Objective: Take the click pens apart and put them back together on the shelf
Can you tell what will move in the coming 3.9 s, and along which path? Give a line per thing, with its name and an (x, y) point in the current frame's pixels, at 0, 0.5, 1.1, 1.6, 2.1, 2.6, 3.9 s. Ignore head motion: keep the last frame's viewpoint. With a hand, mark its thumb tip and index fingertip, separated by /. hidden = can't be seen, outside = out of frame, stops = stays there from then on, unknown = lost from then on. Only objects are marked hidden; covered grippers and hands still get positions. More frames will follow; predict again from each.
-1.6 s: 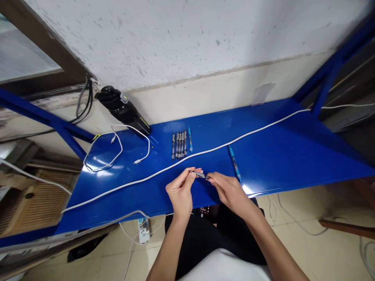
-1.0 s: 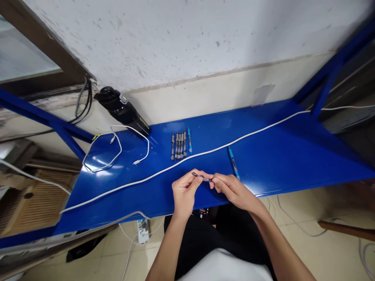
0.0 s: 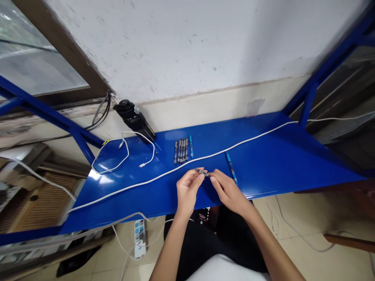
grey click pen: (207, 174) (205, 177) (208, 176) (206, 176) (203, 174) (196, 172) (198, 174)
left hand: (204, 174)/(203, 170) (205, 176)/(204, 175) (205, 176)/(206, 177) (202, 173)/(205, 175) (200, 171)/(201, 171) (188, 167)/(192, 168) (189, 170)/(193, 168)
right hand: (211, 180)/(204, 180) (210, 182)/(205, 183) (211, 181)/(205, 183) (211, 181)/(205, 181) (210, 180)/(206, 176) (215, 180)/(203, 171) (214, 178)/(207, 174)

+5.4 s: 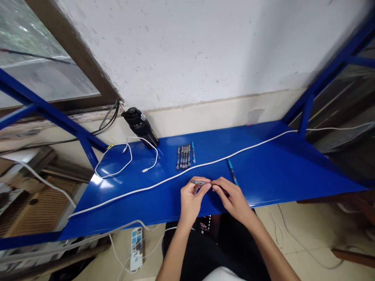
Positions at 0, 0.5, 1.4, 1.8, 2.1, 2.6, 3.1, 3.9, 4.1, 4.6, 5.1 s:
grey click pen: (206, 183) (206, 184) (205, 185) (206, 185) (204, 185) (205, 185) (206, 186) (246, 174) (238, 175) (235, 175) (238, 172)
left hand: (210, 183)/(209, 182) (208, 182)/(208, 182) (206, 181)/(208, 182) (205, 180)/(210, 179) (203, 179)/(204, 179) (202, 179)/(206, 176) (205, 181)/(210, 182) (181, 160)/(179, 153) (180, 159)/(179, 157) (178, 161)/(178, 160) (174, 160)/(174, 158)
right hand: (215, 188)/(210, 185) (214, 188)/(210, 190) (212, 189)/(211, 194) (213, 193)/(212, 192) (211, 196)/(207, 197) (209, 211)/(198, 195) (208, 207)/(197, 195) (241, 181)/(236, 173) (237, 181)/(234, 171) (231, 191)/(228, 176) (234, 183)/(232, 176)

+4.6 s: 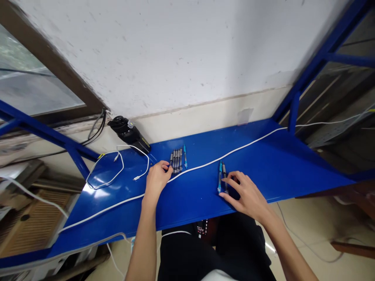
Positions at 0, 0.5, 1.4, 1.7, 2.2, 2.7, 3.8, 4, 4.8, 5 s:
grey click pen: (171, 162) (165, 162) (182, 171) (191, 180) (197, 183) (192, 191) stops
left hand: (170, 167)/(170, 165) (164, 166)/(164, 164) (184, 180)/(185, 177) (198, 187)/(196, 183) (196, 186)/(197, 179) (192, 185)/(195, 181) (191, 187)/(190, 184) (191, 186)/(190, 187) (195, 188)/(190, 179) (193, 187)/(191, 181)
right hand: (222, 194)/(219, 179) (225, 186)/(223, 178) (225, 183)/(222, 172) (198, 187)/(195, 183) (205, 186)/(202, 182) (199, 193)/(194, 187) (199, 195)/(193, 198) (199, 194)/(195, 201) (199, 192)/(199, 193) (198, 192)/(194, 189)

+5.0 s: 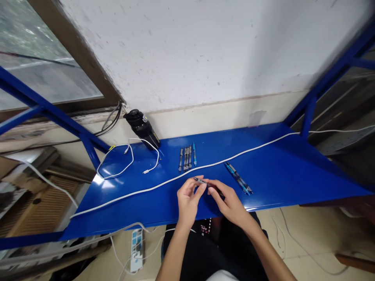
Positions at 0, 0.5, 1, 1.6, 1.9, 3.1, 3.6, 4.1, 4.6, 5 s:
grey click pen: (207, 184) (201, 183) (197, 180) (195, 179) (197, 180) (204, 184) stops
left hand: (205, 184)/(202, 178) (199, 180)/(197, 182) (191, 177)/(191, 176) (186, 177)/(187, 175) (190, 176)/(191, 176) (207, 184)/(207, 182) (208, 185)/(207, 184) stops
right hand: (209, 190)/(204, 186) (210, 189)/(205, 183) (222, 185)/(209, 177) (222, 184)/(209, 176) (218, 186)/(206, 177) (211, 190)/(206, 188) (212, 189)/(209, 188) stops

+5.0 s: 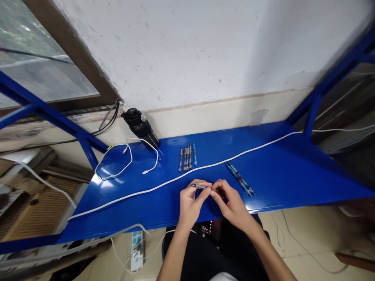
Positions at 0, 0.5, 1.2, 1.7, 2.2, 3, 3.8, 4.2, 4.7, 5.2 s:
left hand: (209, 188)/(211, 186) (209, 186)/(208, 185) (208, 187)/(208, 188) (209, 187)/(209, 185) (209, 187)/(209, 185) (210, 188)/(210, 190) (205, 184)/(209, 186) stops
right hand: (213, 192)/(212, 193) (214, 190)/(212, 192) (215, 190)/(213, 197) (214, 191)/(211, 195) (214, 191)/(212, 192) (213, 192)/(214, 194) (209, 201)/(208, 195) (205, 215)/(194, 198) (207, 210)/(194, 199) (207, 210)/(194, 197)

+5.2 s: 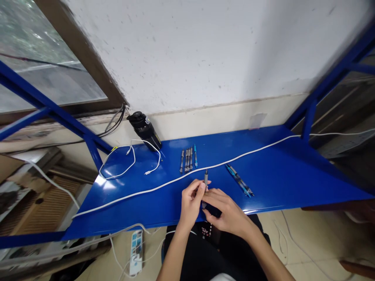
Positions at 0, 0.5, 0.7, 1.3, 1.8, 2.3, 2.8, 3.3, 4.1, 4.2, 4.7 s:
grey click pen: (205, 189) (240, 170) (246, 177) stops
grey click pen: (182, 161) (182, 161) (182, 161) (179, 159) (199, 170) (207, 182) (206, 185) (206, 186) (204, 187) (204, 187) (208, 186)
left hand: (204, 183)/(211, 186) (196, 175)/(199, 172) (185, 163)/(184, 156) (179, 162)/(179, 158) (200, 174)/(202, 172) (211, 184)/(211, 181) (198, 180)/(201, 173) (199, 181)/(200, 183) (202, 183)/(203, 184) (202, 183)/(202, 184) (206, 184)/(204, 184)
right hand: (207, 209)/(194, 196) (243, 185)/(234, 176) (247, 181)/(246, 168) (242, 186)/(240, 174) (242, 186)/(242, 175) (223, 188)/(220, 176) (213, 189)/(206, 189) (211, 191)/(207, 191) (211, 193)/(208, 195) (211, 193)/(208, 194) (211, 191)/(210, 188)

